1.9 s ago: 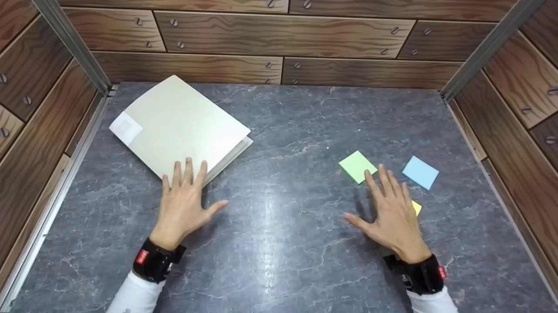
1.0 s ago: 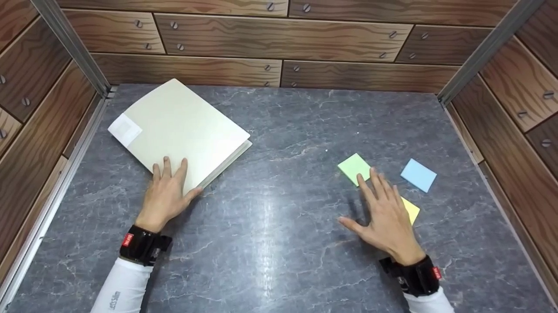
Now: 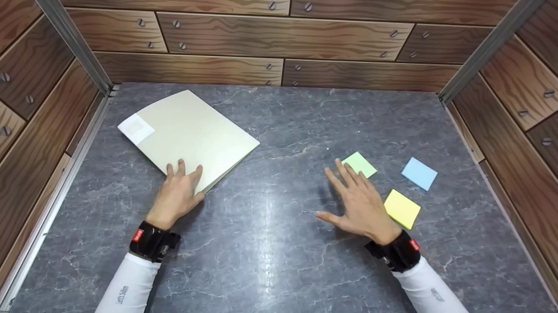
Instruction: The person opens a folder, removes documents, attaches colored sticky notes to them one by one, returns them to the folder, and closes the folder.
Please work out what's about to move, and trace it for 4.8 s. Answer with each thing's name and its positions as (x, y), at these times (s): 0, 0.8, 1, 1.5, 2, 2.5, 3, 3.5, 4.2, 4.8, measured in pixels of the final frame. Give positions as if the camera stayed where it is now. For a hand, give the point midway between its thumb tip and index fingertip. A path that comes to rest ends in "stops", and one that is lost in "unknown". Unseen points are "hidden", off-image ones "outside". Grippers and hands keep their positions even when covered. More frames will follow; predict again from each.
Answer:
pale beige clip folder: (189, 140) (218, 143) (225, 144) (241, 149) (253, 152) (266, 154) (278, 160) (283, 167) (286, 176) (286, 174)
left hand: (212, 184) (230, 190) (236, 191) (251, 198) (256, 200) (266, 200) (271, 206) (274, 214) (275, 224) (298, 221)
right hand: (329, 194) (294, 183) (291, 180) (292, 176) (302, 183) (312, 192) (319, 203) (323, 214) (324, 225) (339, 201)

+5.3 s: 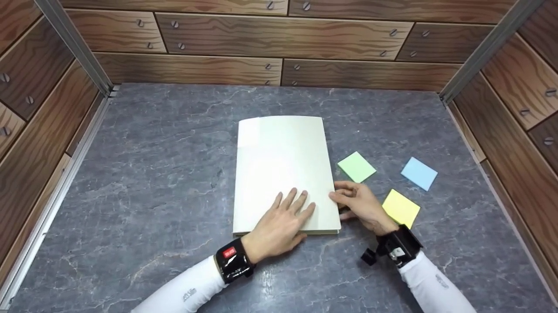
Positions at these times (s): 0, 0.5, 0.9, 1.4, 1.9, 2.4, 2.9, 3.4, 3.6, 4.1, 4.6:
pale beige clip folder: (284, 173) (284, 173) (285, 172) (280, 169) (274, 169) (265, 173) (254, 178) (244, 176) (240, 176) (236, 175) (235, 175)
left hand: (318, 223) (320, 219) (318, 215) (306, 206) (288, 198) (267, 194) (228, 187) (197, 185) (185, 183) (164, 180) (156, 179)
right hand: (337, 192) (335, 190) (341, 182) (338, 193) (330, 206) (324, 217) stops

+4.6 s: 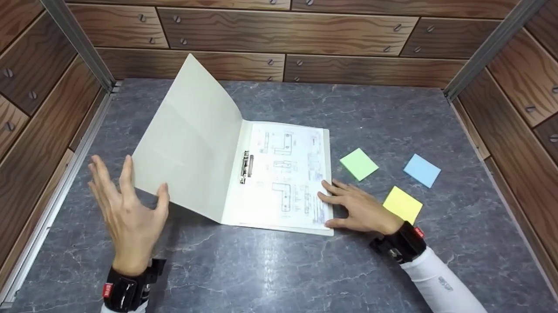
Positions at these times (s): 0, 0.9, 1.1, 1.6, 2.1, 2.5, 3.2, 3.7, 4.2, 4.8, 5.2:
left hand: (158, 175) (192, 184) (215, 188) (241, 196) (244, 206) (249, 213) stops

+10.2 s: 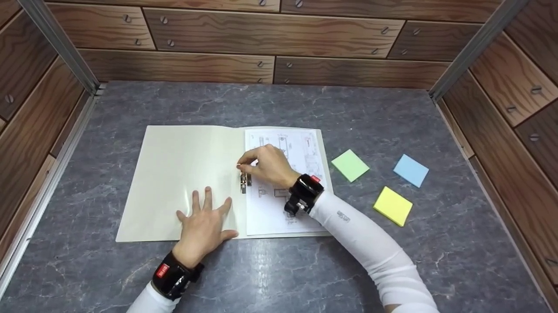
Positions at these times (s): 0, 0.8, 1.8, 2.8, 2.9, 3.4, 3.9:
right hand: (247, 170) (247, 157) (250, 150) (260, 145) (265, 142) (297, 145) (322, 158)

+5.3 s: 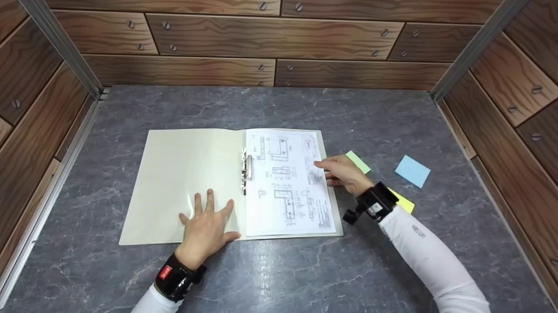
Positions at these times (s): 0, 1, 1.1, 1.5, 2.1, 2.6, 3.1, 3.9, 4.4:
pale beige clip folder: (235, 184) (235, 184) (235, 185) (235, 184) (235, 185) (235, 184) (234, 183) (231, 178) (219, 172)
stack of white technical drawing sheets: (288, 181) (290, 181) (290, 182) (289, 183) (291, 184) (298, 186) (303, 188) (306, 191) (304, 195)
left hand: (246, 221) (246, 221) (246, 221) (246, 221) (246, 221) (246, 220) (248, 221) (245, 214) (233, 206)
right hand: (321, 168) (326, 162) (327, 162) (326, 169) (325, 175) (332, 177) (337, 179) (340, 183) (339, 185)

